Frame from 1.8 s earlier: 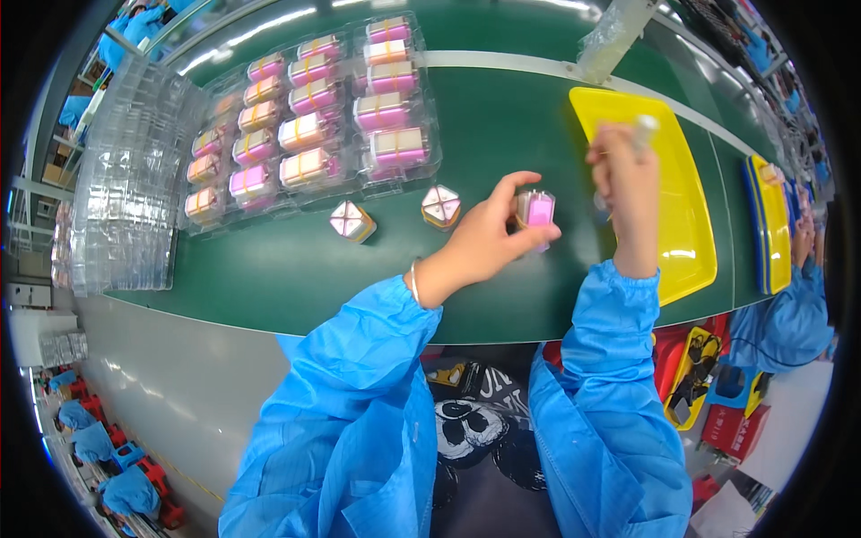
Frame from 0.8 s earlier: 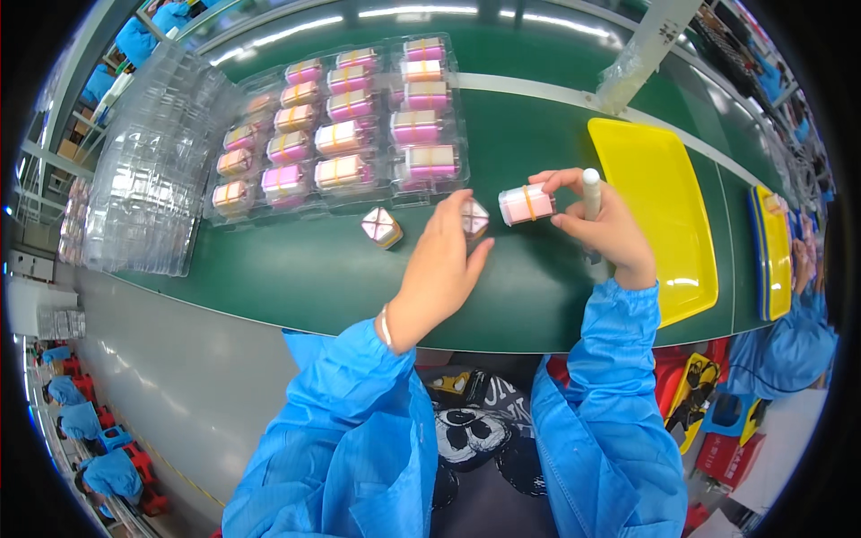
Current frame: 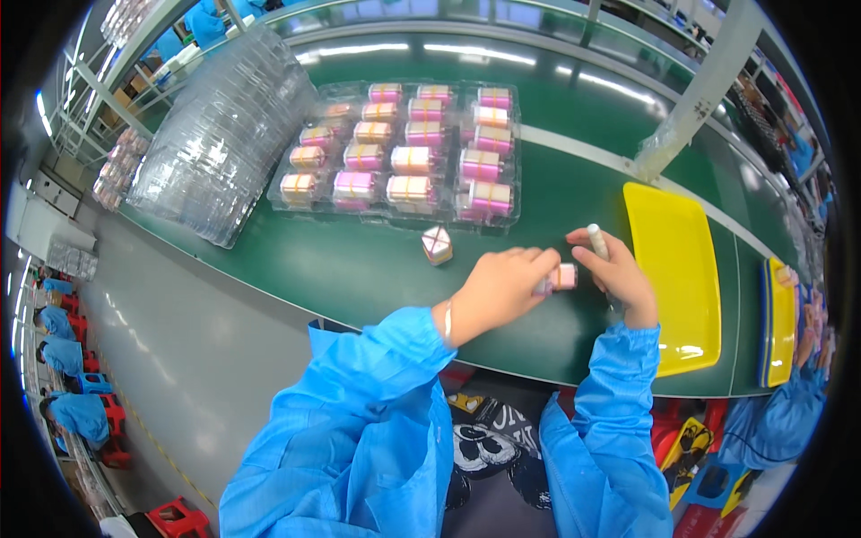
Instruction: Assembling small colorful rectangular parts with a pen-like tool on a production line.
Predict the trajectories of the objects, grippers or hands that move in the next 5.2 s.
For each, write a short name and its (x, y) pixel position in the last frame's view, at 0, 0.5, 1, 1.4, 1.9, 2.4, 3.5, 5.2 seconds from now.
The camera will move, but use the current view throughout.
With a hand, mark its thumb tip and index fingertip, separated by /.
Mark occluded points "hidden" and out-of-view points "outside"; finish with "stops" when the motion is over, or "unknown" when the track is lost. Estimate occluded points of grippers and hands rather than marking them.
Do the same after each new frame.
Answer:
white-handled tool with metal head: (601, 253) (591, 249) (592, 250) (589, 251) (588, 253) (584, 247) stops
banded bundle of pink and white parts: (564, 276) (336, 81) (342, 96) stops
banded bundle of peach and white parts: (543, 285) (320, 88) (325, 96) (329, 104) (335, 113) stops
clear plastic compartment tray: (218, 132) (218, 132) (218, 132) (218, 132) (218, 132) (221, 127) (419, 10) (408, 74)
left hand: (543, 289)/(552, 260) (325, 91)/(326, 77) (342, 104)/(335, 93) (356, 114)/(351, 92) (198, 119)/(182, 108) (157, 167)/(160, 158) (251, 32)/(255, 19) (258, 104)/(267, 101)

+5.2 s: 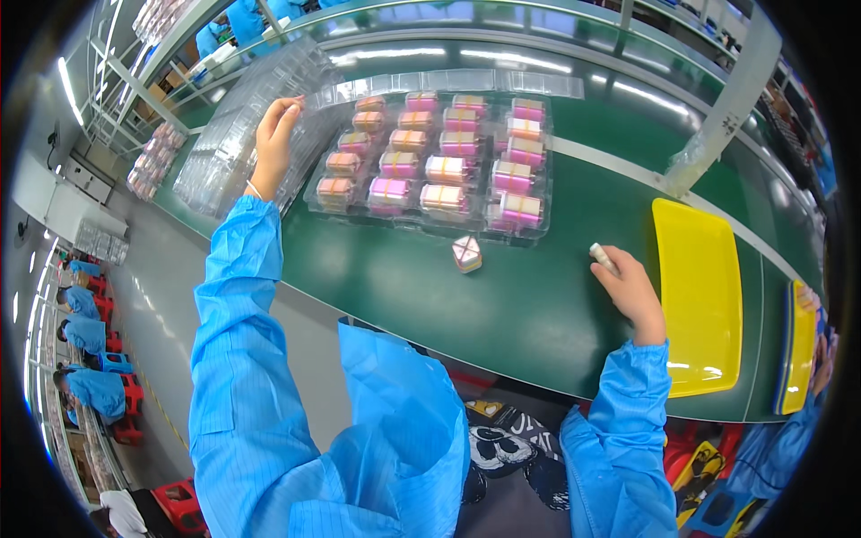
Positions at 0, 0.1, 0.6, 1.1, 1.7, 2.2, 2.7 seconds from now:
clear plastic compartment tray: (441, 83) (446, 84) (449, 81) (456, 74) (444, 61) (432, 150) (426, 154)
left hand: (294, 109)/(302, 106) (296, 106)/(304, 103) (297, 106)/(306, 104) (296, 94)/(305, 93) (280, 86)/(288, 83) (319, 191)/(320, 187) (305, 189)/(306, 189)

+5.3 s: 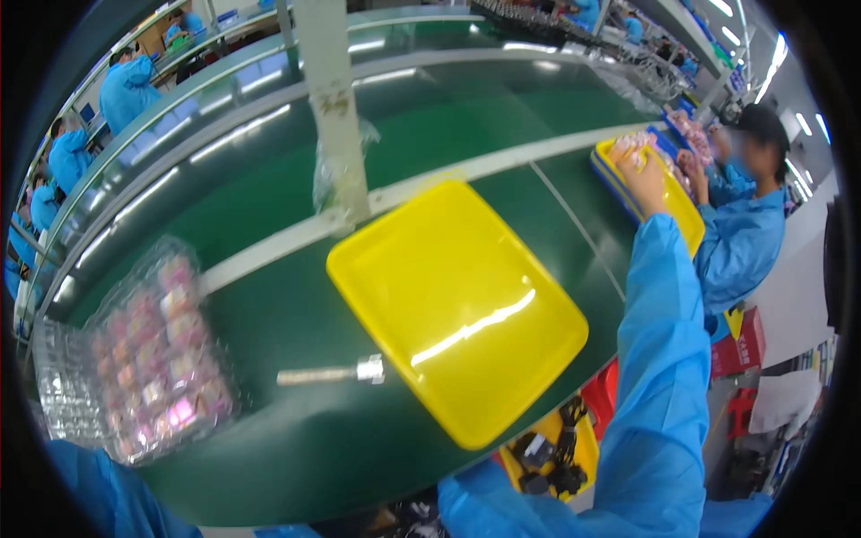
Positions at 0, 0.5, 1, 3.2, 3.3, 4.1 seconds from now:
banded bundle of pink and cream parts: hidden hidden hidden (528, 175) (501, 193) (339, 389)
banded bundle of peach and white parts: hidden hidden hidden (540, 208) (510, 229) hidden
right hand: (619, 160)/(647, 149) (618, 143)/(638, 140) (637, 137)/(644, 135) (538, 174)/(530, 141) (507, 200)/(499, 163) (321, 426)/(295, 408)

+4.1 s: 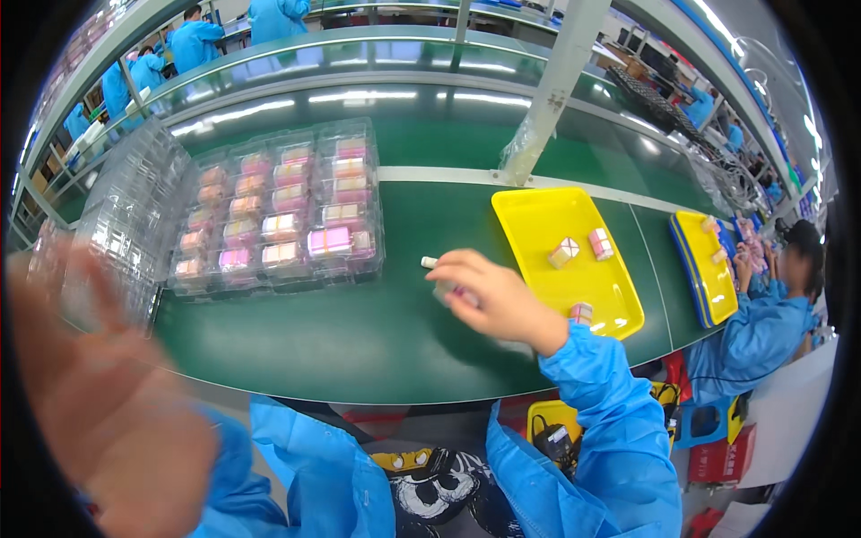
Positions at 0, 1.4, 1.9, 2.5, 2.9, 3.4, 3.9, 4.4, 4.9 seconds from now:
banded bundle of pink and cream parts: (457, 292) hidden (397, 285) hidden hidden hidden hidden (397, 297) (395, 295)
banded bundle of pink and white parts: (600, 243) hidden (594, 241) (486, 240) (478, 242) (472, 209) (468, 207) (480, 241) (476, 242)
right hand: (450, 303)/(437, 279) (588, 243)/(594, 225) (590, 244)/(601, 230) (481, 253)/(482, 224) (475, 254)/(471, 224) (493, 201)/(461, 208) (471, 212)/(472, 188) (473, 246)/(479, 223) (469, 250)/(477, 225)

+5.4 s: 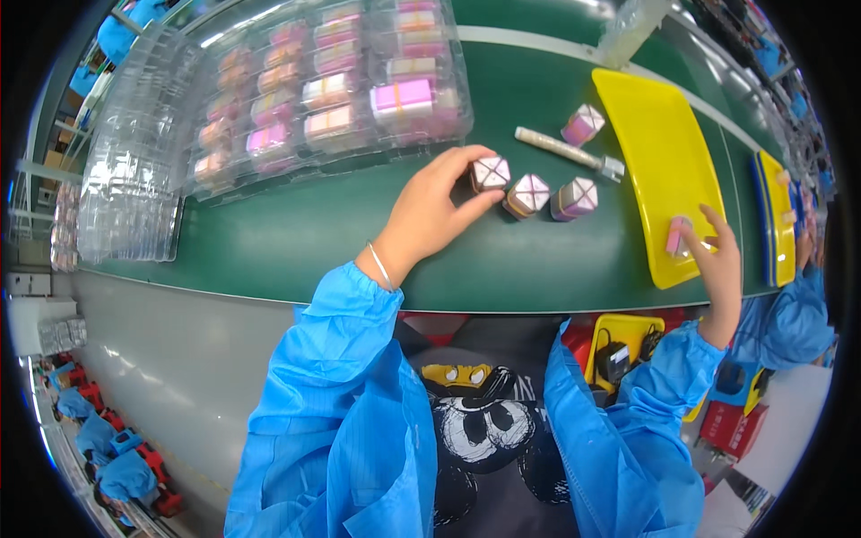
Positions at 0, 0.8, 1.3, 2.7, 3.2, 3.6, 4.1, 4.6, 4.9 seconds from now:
white-handled tool with metal head: (569, 152) (569, 152) (569, 152) (549, 233) (539, 227) (525, 229) (530, 223) (531, 228) (558, 212)
banded bundle of pink and cream parts: (488, 175) (487, 176) (485, 190) (496, 251) (494, 251) (494, 253) (480, 252) (479, 254) (493, 256)
banded bundle of pink and white parts: (679, 237) (610, 214) stops
left hand: (496, 198)/(488, 155) (490, 198)/(485, 159) (486, 212)/(479, 173) (529, 266)/(514, 234) (534, 264)/(512, 235) (533, 263)/(509, 239) (522, 265)/(502, 236) (513, 265)/(506, 230) (525, 273)/(516, 223)
right hand: (687, 229)/(701, 209) (600, 228)/(607, 194) (611, 163)/(613, 132) (581, 234)/(560, 243) (549, 210)/(543, 233) (489, 223)/(507, 236) (497, 211)/(515, 231) (503, 214)/(520, 234) (586, 178)/(578, 203)

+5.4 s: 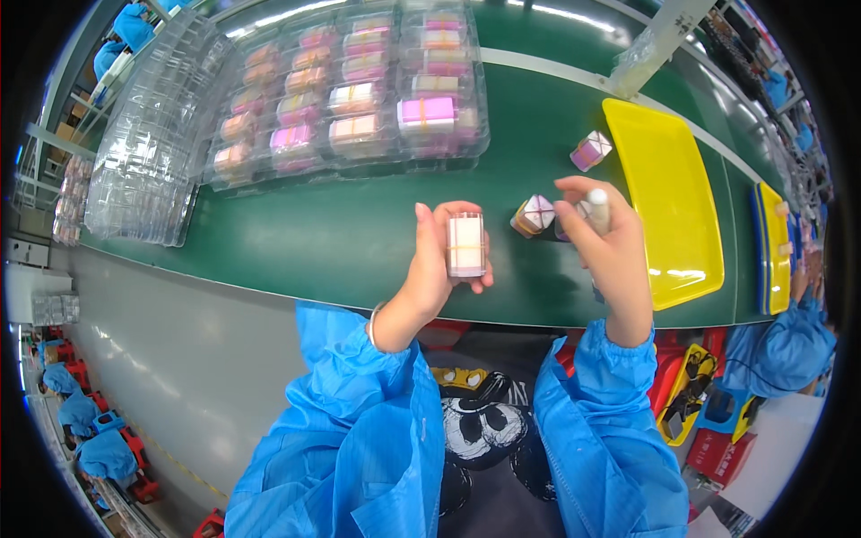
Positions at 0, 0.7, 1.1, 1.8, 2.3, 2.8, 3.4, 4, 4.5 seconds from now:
white-handled tool with metal head: (597, 222) (527, 242) (537, 251) (516, 255) (574, 228) (517, 237) (515, 237) (642, 235) (603, 212)
banded bundle of pink and cream parts: (465, 245) (451, 245) (426, 235) (359, 215) stops
banded bundle of peach and white parts: (533, 217) (504, 245) (505, 247) (484, 259) (489, 256) (481, 262) (467, 264) (485, 257) (434, 233)
left hand: (426, 207)/(481, 212) (438, 218)/(447, 209) (396, 192)/(438, 207) (374, 218)/(342, 198) (518, 283)/(509, 230) (515, 274)/(503, 249) (499, 280)/(492, 249) (510, 283)/(504, 219) (397, 192)/(451, 201)
right hand: (561, 208)/(563, 195) (508, 259)/(502, 223) (506, 262)/(502, 220) (481, 275)/(480, 227) (597, 171)/(552, 174) (469, 217)/(464, 235) (462, 216)/(488, 249) (665, 190)/(646, 214) (579, 226)/(587, 190)

